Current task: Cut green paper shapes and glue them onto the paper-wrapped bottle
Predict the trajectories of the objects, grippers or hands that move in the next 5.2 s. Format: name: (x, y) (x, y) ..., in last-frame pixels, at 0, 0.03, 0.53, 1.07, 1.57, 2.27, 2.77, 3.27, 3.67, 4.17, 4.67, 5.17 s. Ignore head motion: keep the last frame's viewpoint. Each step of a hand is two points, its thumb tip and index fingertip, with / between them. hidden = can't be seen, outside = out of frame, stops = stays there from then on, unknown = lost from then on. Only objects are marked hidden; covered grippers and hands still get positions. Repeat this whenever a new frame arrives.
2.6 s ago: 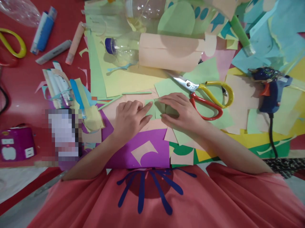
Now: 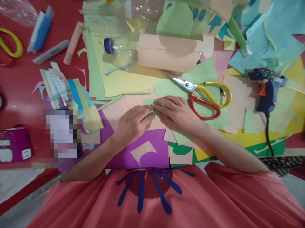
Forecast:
black and silver pen: hidden hidden hidden hidden (209, 60) (196, 102) (201, 95) (170, 110) (170, 109) (188, 110) (186, 114) (185, 114)
left hand: (151, 118)/(154, 114) (150, 118)/(154, 115) (150, 123)/(156, 119) (150, 127)/(156, 119) (152, 128)/(156, 119) (156, 127)/(159, 116) (157, 129)/(159, 116) (151, 125)/(158, 117) (149, 122)/(157, 118) (149, 126)/(156, 118) (152, 127)/(159, 117) (152, 127)/(159, 117)
right hand: (160, 113)/(151, 107) (160, 113)/(151, 107) (160, 113)/(152, 107) (212, 75)/(204, 74) (201, 73)/(205, 64) (210, 77)/(170, 94) (205, 80)/(173, 92) (160, 112)/(154, 102) (159, 113)/(154, 101) (161, 103)/(160, 103) (158, 108)/(158, 110) (158, 107)/(156, 111)

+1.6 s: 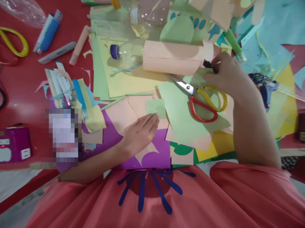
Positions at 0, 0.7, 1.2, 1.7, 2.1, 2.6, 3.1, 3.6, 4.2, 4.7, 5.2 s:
black and silver pen: (208, 65) (198, 103) (202, 96) (172, 111) (172, 110) (189, 110) (188, 114) stops
left hand: (154, 128)/(158, 119) (158, 127)/(160, 116) (158, 129)/(161, 116) (153, 125)/(159, 117) (151, 122)/(159, 119) (151, 126)/(158, 119) stops
right hand: (201, 77)/(204, 68) (211, 79)/(172, 95) (206, 82)/(175, 93) (162, 112)/(156, 102) (161, 114)/(156, 101) (164, 103)/(162, 103) (161, 109)/(160, 111) (160, 108)/(158, 111) (162, 106)/(161, 110) (163, 105)/(163, 109) (163, 105)/(164, 109)

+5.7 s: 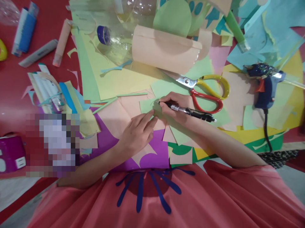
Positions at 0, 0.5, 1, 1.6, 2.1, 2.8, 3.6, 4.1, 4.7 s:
black and silver pen: (187, 111) (190, 110) (192, 109) (196, 107) (199, 105) (174, 111) stops
right hand: (161, 104)/(162, 107) (163, 103)/(164, 106) (163, 103)/(166, 107) (166, 103)/(170, 108) (166, 102)/(170, 106) (149, 109)/(151, 113) (148, 109)/(149, 114) (148, 107)/(151, 113) (151, 106)/(153, 112)

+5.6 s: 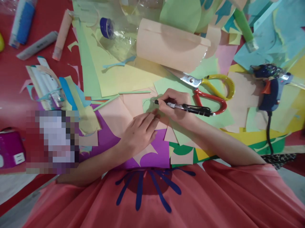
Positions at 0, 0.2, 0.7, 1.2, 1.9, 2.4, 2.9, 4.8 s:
small light green paper piece: (147, 105) (147, 105) (147, 105) (147, 105) (147, 105) (147, 105) (144, 115) hidden
black and silver pen: (183, 107) (187, 107) (187, 105) (189, 103) (181, 108) (182, 104) (191, 106) (176, 117)
scissors with red and yellow handles: (199, 85) (199, 85) (199, 85) (199, 85) (199, 85) (199, 85) (199, 85) (207, 137)
left hand: (154, 128)/(158, 117) (155, 128)/(158, 117) (154, 128)/(159, 116) (154, 128)/(159, 117) (153, 128)/(158, 116) (154, 127)/(159, 116) (152, 120)/(152, 110) (163, 103)/(165, 113)
right hand: (157, 103)/(162, 108) (160, 103)/(165, 108) (159, 103)/(166, 108) (161, 103)/(169, 107) (166, 97)/(159, 96) (165, 101)/(164, 94) (166, 104)/(171, 91) (221, 152)/(191, 150)

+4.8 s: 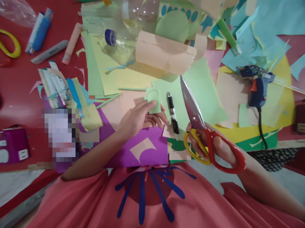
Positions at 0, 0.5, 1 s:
scissors with red and yellow handles: (200, 127) (186, 128) (181, 127)
right hand: (213, 140)/(188, 143) (194, 135)/(179, 139) (189, 136)/(175, 137)

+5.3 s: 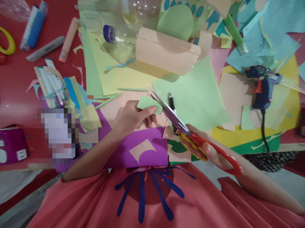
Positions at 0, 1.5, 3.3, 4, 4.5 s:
small light green paper piece: (149, 104) (127, 88) (125, 93) stops
small light green paper piece: hidden (141, 115) (148, 98) (150, 100) (152, 101)
scissors with red and yellow handles: (187, 132) (192, 129) (183, 130) (178, 126) (179, 128)
left hand: (158, 111)/(153, 116) (138, 94)/(132, 107) (146, 88)/(144, 109) (154, 96)/(144, 113) (153, 99)/(149, 114)
right hand: (204, 146)/(176, 139) (207, 140)/(180, 134) (198, 142)/(171, 137) (196, 136)/(169, 138) (196, 136)/(168, 136)

